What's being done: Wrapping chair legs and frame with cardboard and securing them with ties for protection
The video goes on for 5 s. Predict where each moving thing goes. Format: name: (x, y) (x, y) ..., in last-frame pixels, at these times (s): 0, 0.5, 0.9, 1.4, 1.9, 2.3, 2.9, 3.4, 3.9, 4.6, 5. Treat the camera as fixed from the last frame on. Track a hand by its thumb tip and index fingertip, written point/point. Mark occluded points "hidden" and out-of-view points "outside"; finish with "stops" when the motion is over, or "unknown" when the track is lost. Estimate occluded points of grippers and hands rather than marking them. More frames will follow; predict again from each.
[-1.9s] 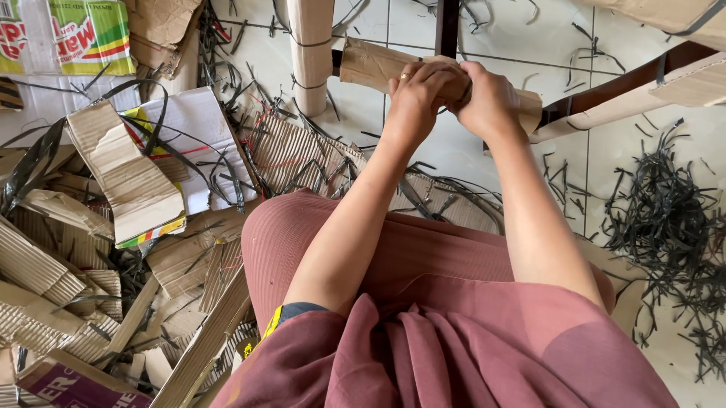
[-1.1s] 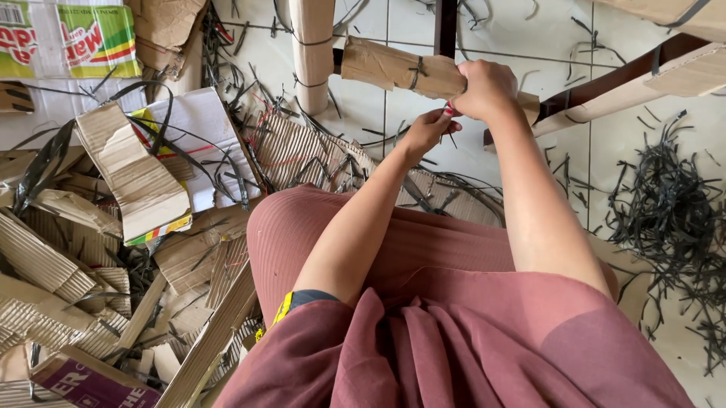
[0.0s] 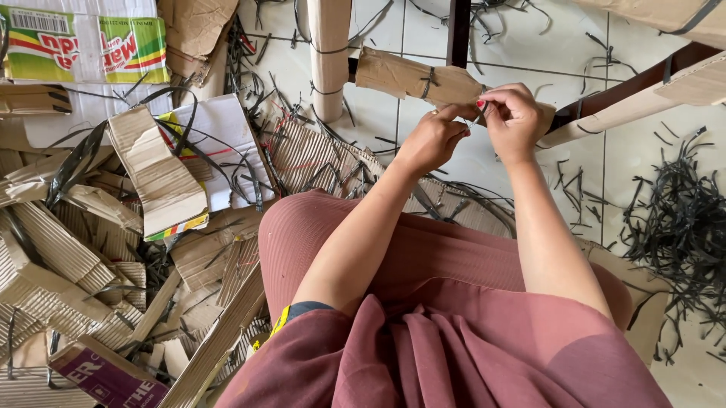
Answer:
black plastic tie string: (478, 110) (480, 100) (469, 102) (469, 104) (466, 103) (466, 108) (468, 108) (479, 101) (480, 94) (480, 80) (478, 81)
left hand: (472, 131)/(470, 131) (470, 106)/(474, 106) (461, 106)/(450, 91) (460, 115)/(448, 75) (455, 113)/(448, 67) (460, 117)/(439, 60) (469, 113)/(462, 104) (449, 139)/(463, 133) (448, 120)/(466, 121) (473, 105)/(479, 104) (468, 98)/(471, 100)
right hand: (480, 96)/(479, 99) (478, 104)/(483, 108) (478, 109)/(474, 115) (478, 97)/(476, 97) (472, 96)/(474, 84) (481, 109)/(476, 109) (476, 106)/(468, 109) (496, 81)/(487, 78) (498, 70)/(489, 68) (485, 69)/(483, 66) (486, 76)/(477, 72)

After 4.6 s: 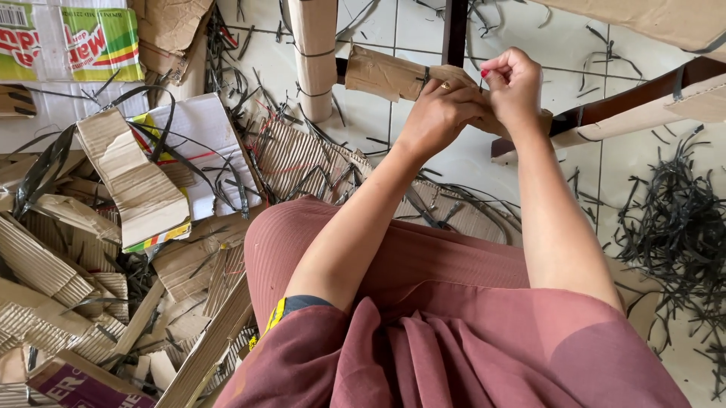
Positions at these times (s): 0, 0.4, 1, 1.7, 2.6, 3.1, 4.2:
black plastic tie string: (481, 86) (479, 87) (477, 96) (477, 90) (475, 100) (477, 99) (479, 95)
left hand: (474, 114)/(481, 114) (468, 106)/(472, 109) (471, 97)/(467, 102) (466, 94)/(468, 98) (466, 112)/(469, 54) (465, 108)/(467, 107) (469, 118)/(465, 124)
right hand: (486, 73)/(484, 70) (487, 80)/(477, 77) (493, 89)/(488, 84) (493, 99)/(488, 92) (500, 106)/(481, 100) (485, 98)/(477, 103) (494, 81)/(482, 78)

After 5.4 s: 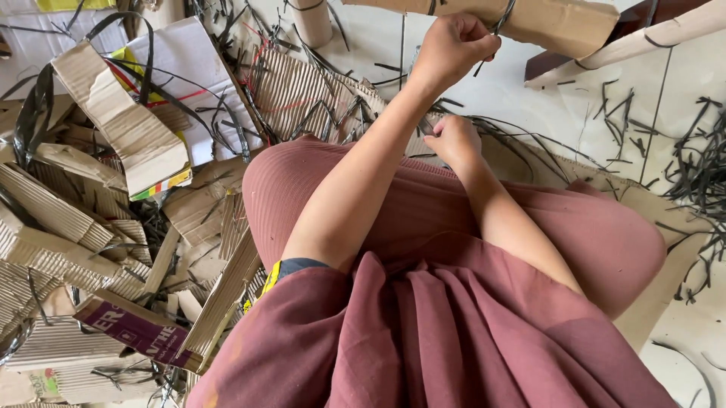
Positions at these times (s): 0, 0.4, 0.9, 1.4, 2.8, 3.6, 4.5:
black plastic tie string: (501, 20) (502, 18) (503, 14) (499, 17) (489, 34) (496, 18) (496, 18)
black and red scissors: (431, 120) (431, 120) (431, 120) (454, 127) (516, 169) (487, 150) hidden
left hand: (492, 45)/(489, 53) (491, 44)/(486, 54) (488, 43)/(482, 53) (480, 47)/(474, 55) (461, 70)/(471, 62) (452, 74)/(457, 72) (382, 86)/(393, 79)
right hand: (428, 142)/(438, 138) (476, 119)/(473, 119) (485, 125)/(485, 106) (458, 160)/(473, 158) (518, 145)/(514, 170) (491, 157)/(490, 173) (412, 85)/(411, 79)

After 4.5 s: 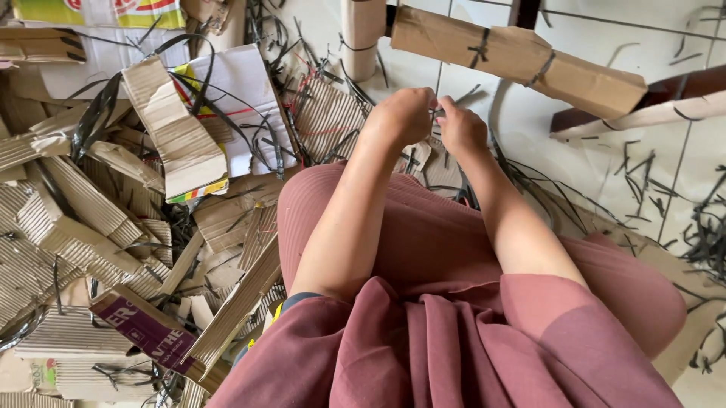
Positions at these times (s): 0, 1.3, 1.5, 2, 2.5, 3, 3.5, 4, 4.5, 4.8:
long black plastic strip: (438, 112) (546, 132) (552, 134) (557, 131) (560, 126) (568, 126) (564, 129) (559, 128) stops
left hand: (420, 116)/(430, 109) (544, 117)/(547, 112) (560, 123)/(563, 119) (569, 122)/(573, 120) (560, 124)/(564, 118) (567, 127)/(572, 119) (565, 128)/(571, 121) (566, 118)/(571, 115) (560, 131)/(570, 103) (558, 131)/(571, 105)
right hand: (444, 115)/(444, 110) (526, 153)/(531, 139) (558, 126)/(563, 120) (562, 126)/(563, 128) (555, 126)/(564, 125) (553, 123)/(559, 130) (555, 128)/(555, 132) (548, 133)/(554, 138) (549, 136)/(563, 131) (548, 135)/(559, 135)

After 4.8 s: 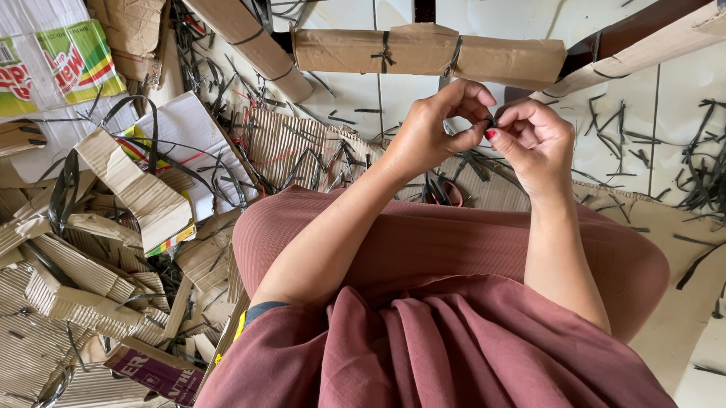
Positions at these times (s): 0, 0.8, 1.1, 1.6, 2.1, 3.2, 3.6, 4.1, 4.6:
long black plastic strip: (491, 121) (495, 122) (494, 123) (498, 126) (490, 137) (504, 130) (511, 134) (507, 139) (514, 159)
left hand: (486, 128)/(488, 100) (489, 127)/(491, 89) (487, 131)/(492, 92) (493, 128)/(496, 122) (493, 127)/(490, 121) (498, 130)/(494, 122) (500, 133)/(501, 112) (495, 144)/(490, 116) (497, 159)/(485, 151)
right hand: (489, 129)/(502, 125) (497, 122)/(507, 123) (490, 131)/(502, 127) (503, 120)/(504, 126) (506, 127)/(510, 126) (503, 135)/(513, 109) (513, 141)/(525, 118) (505, 155)/(518, 138) (520, 153)/(534, 167)

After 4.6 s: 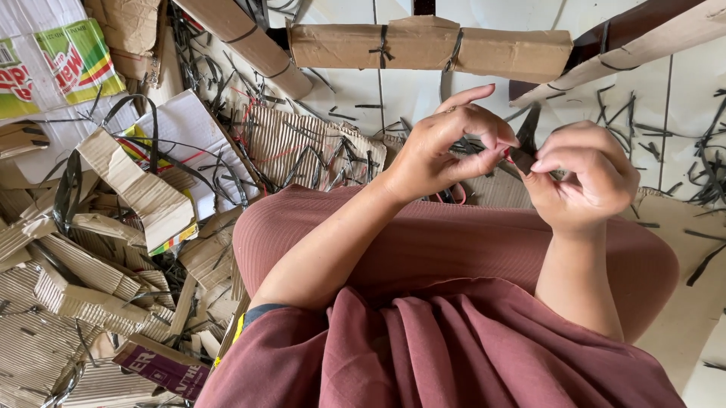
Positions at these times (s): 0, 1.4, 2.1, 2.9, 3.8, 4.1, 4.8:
long black plastic strip: (520, 156) (525, 155) (524, 153) (518, 132) stops
left hand: (501, 157)/(488, 149) (509, 170)/(522, 147) (508, 159)/(516, 144) (507, 148)/(507, 129) (504, 137)/(512, 130) (502, 142)/(508, 126) (501, 141)/(506, 126)
right hand: (526, 149)/(541, 164) (528, 153)/(560, 138) (531, 146)/(562, 133) (515, 136)/(528, 134) (517, 131)/(529, 127) stops

